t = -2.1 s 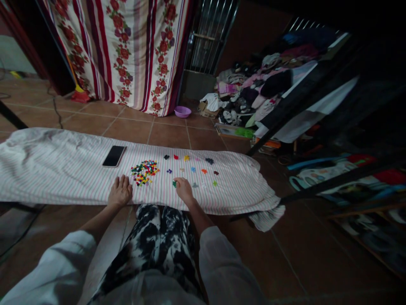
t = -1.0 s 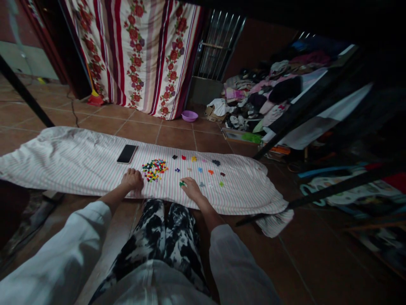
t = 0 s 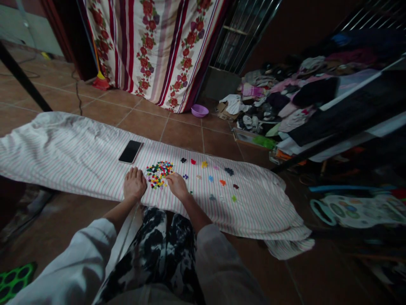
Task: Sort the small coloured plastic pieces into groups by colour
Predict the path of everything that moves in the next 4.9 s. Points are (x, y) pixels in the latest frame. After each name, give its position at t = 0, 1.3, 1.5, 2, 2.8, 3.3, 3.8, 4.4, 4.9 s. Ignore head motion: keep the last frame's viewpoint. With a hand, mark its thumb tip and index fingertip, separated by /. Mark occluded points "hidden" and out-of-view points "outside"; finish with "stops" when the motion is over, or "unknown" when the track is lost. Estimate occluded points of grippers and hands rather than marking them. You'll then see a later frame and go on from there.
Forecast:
small lime green plastic piece: hidden (171, 175) (179, 176) (202, 178) (234, 197) (233, 198) (234, 200) hidden hidden
right hand: (168, 180)/(164, 179) (170, 177)/(169, 177) (180, 177)/(178, 177) (205, 180)/(201, 178) (237, 200)/(233, 196) (232, 199)/(230, 196) (234, 200)/(231, 196) (238, 200)/(234, 197) (210, 186)/(205, 182)

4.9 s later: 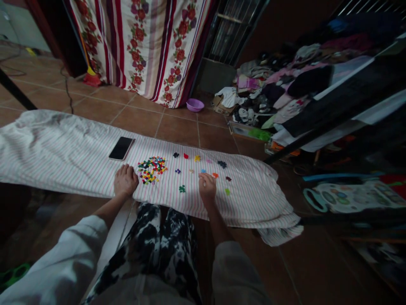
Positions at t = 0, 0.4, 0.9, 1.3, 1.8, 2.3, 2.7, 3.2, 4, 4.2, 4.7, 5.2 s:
small orange plastic piece: hidden hidden hidden hidden hidden (161, 173) (161, 173) (161, 173) (178, 172) (190, 173) (215, 176) (218, 177)
right hand: (202, 178)/(198, 175) (171, 175)/(166, 172) (162, 175)/(158, 172) (163, 175)/(160, 172) (161, 175)/(160, 174) (161, 175)/(160, 174) (161, 175)/(160, 174) (161, 175)/(159, 175) (179, 174)/(178, 173) (190, 176)/(188, 174) (217, 179)/(213, 175) (221, 180)/(217, 176)

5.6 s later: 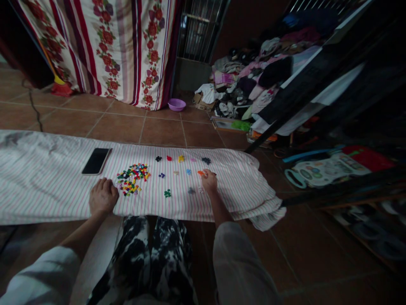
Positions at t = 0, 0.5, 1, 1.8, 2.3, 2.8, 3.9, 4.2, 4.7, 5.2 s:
small yellow plastic piece: hidden hidden hidden hidden (146, 177) (148, 174) (183, 160) (182, 160) (182, 159) hidden
right hand: (205, 176)/(202, 171) (206, 177)/(204, 171) (184, 172)/(180, 170) (150, 178)/(146, 177) (148, 178)/(147, 179) (151, 177)/(148, 177) (185, 163)/(181, 160) (184, 162)/(180, 159) (184, 162)/(180, 159) (172, 166)/(167, 165)

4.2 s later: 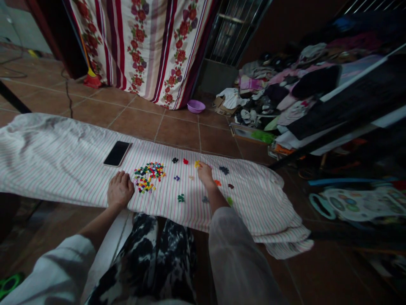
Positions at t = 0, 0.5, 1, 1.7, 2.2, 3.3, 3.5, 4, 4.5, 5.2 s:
small yellow plastic piece: hidden hidden hidden (164, 171) (163, 170) (180, 166) (183, 167) (193, 167) (201, 164) (200, 165)
right hand: (200, 167)/(197, 164) (200, 168)/(196, 164) (188, 170)/(183, 168) (165, 173)/(162, 172) (165, 173)/(162, 172) (180, 167)/(177, 167) (183, 168)/(180, 167) (193, 169)/(190, 166) (205, 166)/(200, 163) (203, 166)/(199, 163)

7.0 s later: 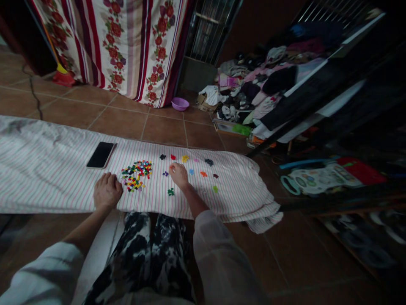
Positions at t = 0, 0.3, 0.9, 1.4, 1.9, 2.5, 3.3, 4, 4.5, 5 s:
small orange plastic piece: (171, 167) (196, 170) (203, 173) (203, 174) hidden hidden hidden hidden hidden hidden
right hand: (172, 169)/(169, 169) (197, 171)/(195, 170) (205, 174)/(202, 173) (206, 174)/(202, 172) (203, 173)/(200, 171) (164, 173)/(160, 172) (153, 173)/(150, 173) (152, 175)/(149, 173) (150, 174)/(148, 174) (154, 173)/(151, 170)

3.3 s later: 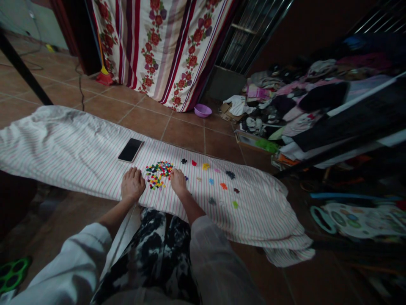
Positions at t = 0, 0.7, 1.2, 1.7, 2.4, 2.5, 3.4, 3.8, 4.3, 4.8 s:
small yellow plastic piece: hidden hidden (171, 175) (175, 174) (201, 170) (207, 168) (208, 167) hidden hidden hidden
right hand: (173, 175)/(170, 175) (172, 177)/(169, 174) (171, 176)/(169, 175) (175, 176)/(173, 173) (200, 172)/(198, 168) (207, 170)/(205, 167) (209, 169)/(206, 164) (201, 170)/(198, 166) (176, 177)/(172, 175) (171, 177)/(170, 176)

